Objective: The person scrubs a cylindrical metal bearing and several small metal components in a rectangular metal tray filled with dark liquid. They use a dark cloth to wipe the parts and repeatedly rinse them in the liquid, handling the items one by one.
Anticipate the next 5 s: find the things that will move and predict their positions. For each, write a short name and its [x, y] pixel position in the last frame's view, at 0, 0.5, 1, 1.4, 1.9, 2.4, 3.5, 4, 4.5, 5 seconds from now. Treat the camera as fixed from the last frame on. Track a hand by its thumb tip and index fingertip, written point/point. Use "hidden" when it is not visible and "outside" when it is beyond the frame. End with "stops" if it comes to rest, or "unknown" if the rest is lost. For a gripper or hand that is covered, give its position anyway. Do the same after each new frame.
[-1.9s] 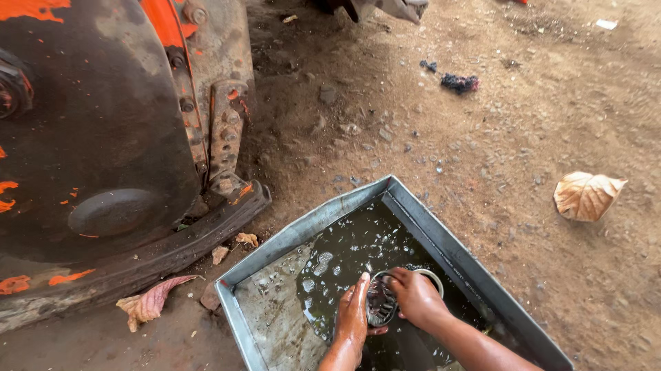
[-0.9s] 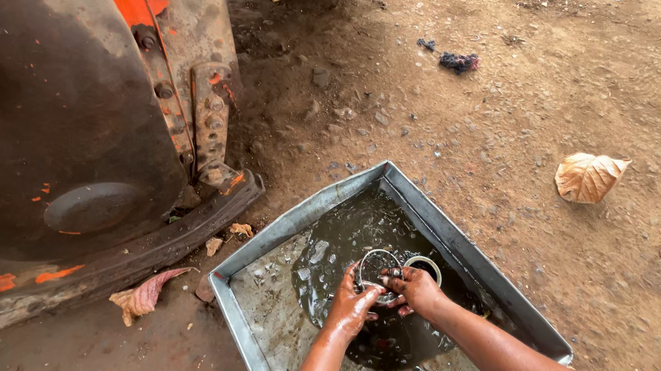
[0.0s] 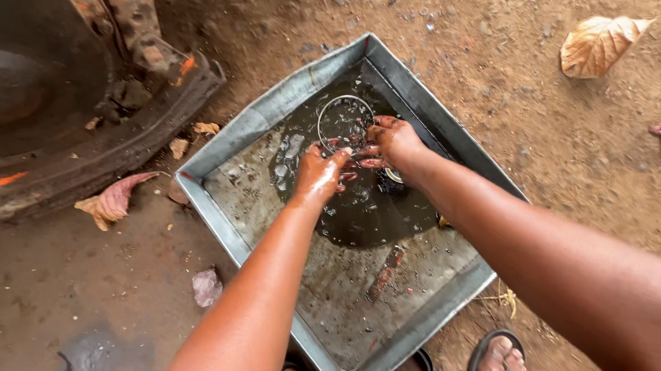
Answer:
metal bearing cage ring: [346, 126] [359, 133] [359, 145] [325, 167] [334, 183] [355, 191] [348, 162] [350, 151] [353, 164] [353, 161]
dark wet cloth: hidden hidden hidden [397, 158] [395, 183] [374, 152] [376, 144] [360, 160] [356, 185] [356, 171]
left hand: [347, 151]/[338, 145] [350, 143]/[327, 133] [344, 141]/[337, 139] [318, 153]/[310, 153] [321, 161]/[321, 172] [338, 161]/[341, 182] [334, 129]/[335, 148] [342, 136]/[343, 133] [342, 139]/[338, 112] [347, 144]/[338, 160]
right hand: [366, 130]/[367, 120] [365, 146]/[366, 132] [360, 158]/[379, 186] [402, 173]/[403, 157] [397, 186]/[403, 167] [379, 143]/[374, 130] [405, 123]/[394, 116] [359, 150]/[350, 124] [357, 168]/[356, 177] [360, 161]/[362, 142]

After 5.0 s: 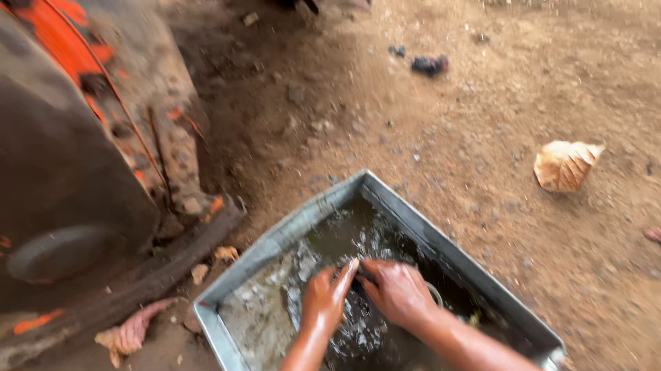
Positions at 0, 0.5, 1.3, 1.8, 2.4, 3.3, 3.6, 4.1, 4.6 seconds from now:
metal bearing cage ring: [357, 283] [352, 289] [353, 282] [334, 291] [341, 307] [319, 304] [325, 305] [351, 296] [359, 283]
dark wet cloth: [362, 293] [356, 312] [359, 286] [359, 309] [367, 310] [357, 287] [366, 288] [375, 268] [367, 268]
left hand: [351, 268]/[344, 282] [341, 250]/[344, 236] [337, 253]/[338, 240] [313, 258]/[319, 255] [339, 287]/[334, 278] [312, 289]/[311, 298] [318, 284]/[314, 287] [348, 289]/[353, 289] [364, 290]/[372, 281]
right hand: [364, 283]/[365, 264] [358, 291]/[349, 311] [361, 275]/[364, 289] [359, 305]/[372, 292] [388, 318]/[378, 280] [380, 317]/[358, 299] [370, 336]/[355, 304] [377, 274]/[389, 263] [366, 266]/[364, 251]

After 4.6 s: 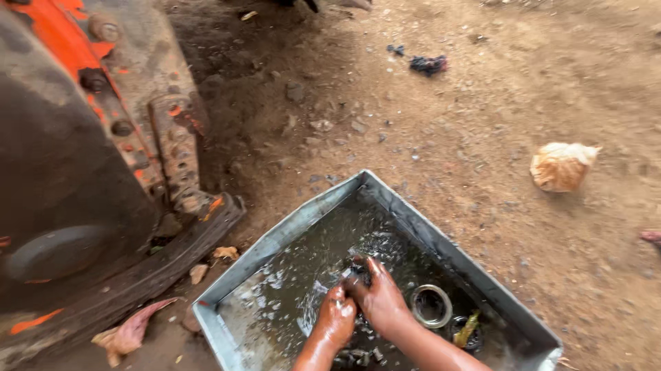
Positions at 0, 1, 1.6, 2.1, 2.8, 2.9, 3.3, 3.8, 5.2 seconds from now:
metal bearing cage ring: [349, 286] hidden [338, 244] [340, 252] [365, 277] [376, 273] [354, 278] [345, 263] [349, 274]
dark wet cloth: [357, 272] [361, 246] [352, 245] [354, 242] [375, 239] [378, 236] [394, 234] [400, 251] [364, 268]
left hand: [354, 294]/[362, 284] [336, 266]/[330, 264] [335, 233]/[326, 228] [339, 248]/[346, 251] [365, 284]/[363, 272] [369, 296]/[371, 294] [354, 281]/[351, 281] [324, 245]/[342, 255] [328, 257]/[341, 274]
right hand: [355, 269]/[354, 255] [354, 242]/[359, 237] [332, 248]/[333, 233] [340, 249]/[343, 239] [366, 240]/[373, 231] [367, 233]/[364, 237] [387, 223]/[398, 244] [389, 241]/[379, 246] [346, 274]/[353, 262]

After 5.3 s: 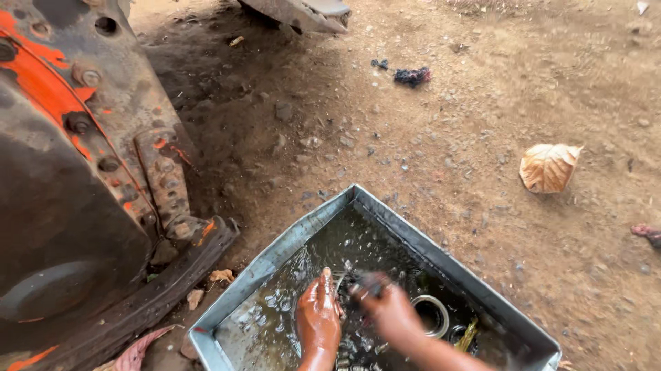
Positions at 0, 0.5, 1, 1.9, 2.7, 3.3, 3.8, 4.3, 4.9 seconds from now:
metal bearing cage ring: [346, 293] [328, 310] [325, 319] [340, 311] [340, 300] [341, 285] [332, 298] [335, 303] [327, 302]
dark wet cloth: [369, 286] [386, 303] [374, 334] [367, 273] [359, 259] [358, 284] [348, 335] [381, 290] [370, 340]
left hand: [324, 273]/[337, 291] [303, 279]/[323, 288] [315, 283]/[330, 301] [322, 282]/[335, 287] [331, 274]/[353, 278] [347, 274]/[346, 272] [318, 277]/[328, 267] [307, 280]/[333, 284] [302, 276]/[321, 283]
right hand: [353, 295]/[359, 286] [384, 299]/[387, 298] [382, 336]/[372, 316] [359, 262]/[354, 258] [358, 270]/[360, 249] [352, 290]/[363, 291] [342, 319]/[344, 339] [392, 315]/[382, 300] [376, 342]/[370, 326]

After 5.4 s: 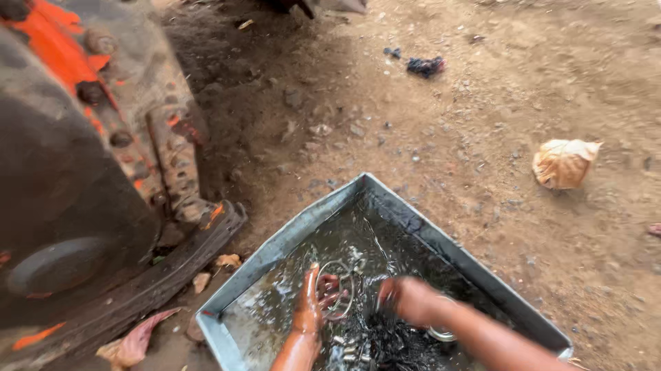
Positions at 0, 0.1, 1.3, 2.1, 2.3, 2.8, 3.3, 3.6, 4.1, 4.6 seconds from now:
metal bearing cage ring: [334, 291] [337, 292] [368, 271] [358, 270] [357, 275] [355, 271] [345, 267] [355, 275] [352, 271] [350, 272]
dark wet cloth: [388, 322] [399, 280] [378, 244] [370, 277] [369, 278] [363, 265] [353, 296] [366, 267] [361, 276] [352, 297]
left hand: [313, 266]/[333, 277] [320, 268]/[343, 279] [378, 288]/[376, 277] [346, 257]/[350, 265] [336, 260]/[346, 263] [346, 252]/[351, 267] [330, 250]/[340, 263] [346, 250]/[346, 274] [330, 249]/[342, 270] [331, 249]/[340, 262]
right hand: [391, 302]/[387, 294] [404, 275]/[397, 259] [382, 247]/[391, 226] [364, 273]/[361, 254] [360, 274]/[361, 273] [367, 275]/[361, 249] [347, 281]/[341, 298] [368, 277]/[368, 255] [351, 283]/[365, 289] [347, 279]/[346, 298]

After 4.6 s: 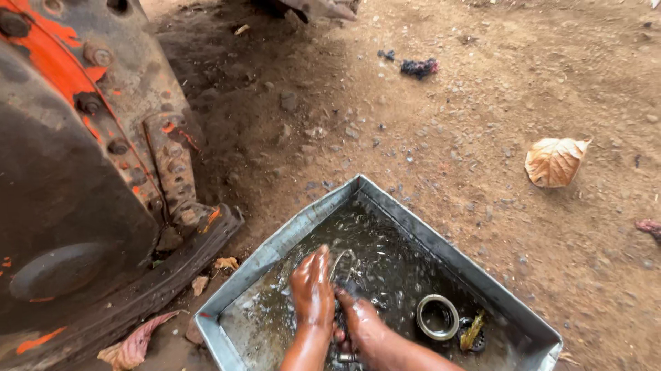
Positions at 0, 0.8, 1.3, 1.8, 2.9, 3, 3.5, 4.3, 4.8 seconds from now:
metal bearing cage ring: [342, 274] [340, 274] [352, 266] [342, 269] [340, 264] [335, 261] [339, 274] [338, 294] [337, 289]
dark wet cloth: [346, 299] [350, 290] [360, 254] [345, 249] [347, 307] [347, 310] [386, 264] [378, 303] [379, 300]
left hand: [322, 252]/[332, 265] [328, 257]/[337, 267] [337, 235]/[338, 261] [329, 232]/[334, 258] [334, 242]/[331, 266] [328, 243]/[332, 258] [319, 260]/[337, 264] [337, 292]/[329, 283] [339, 286]/[332, 280]
right hand: [340, 281]/[340, 300] [337, 285]/[336, 303] [349, 261]/[352, 254] [348, 257]/[340, 237] [334, 285]/[337, 309] [338, 295]/[344, 323] [391, 296]/[385, 274] [383, 290]/[378, 278] [385, 303]/[381, 282]

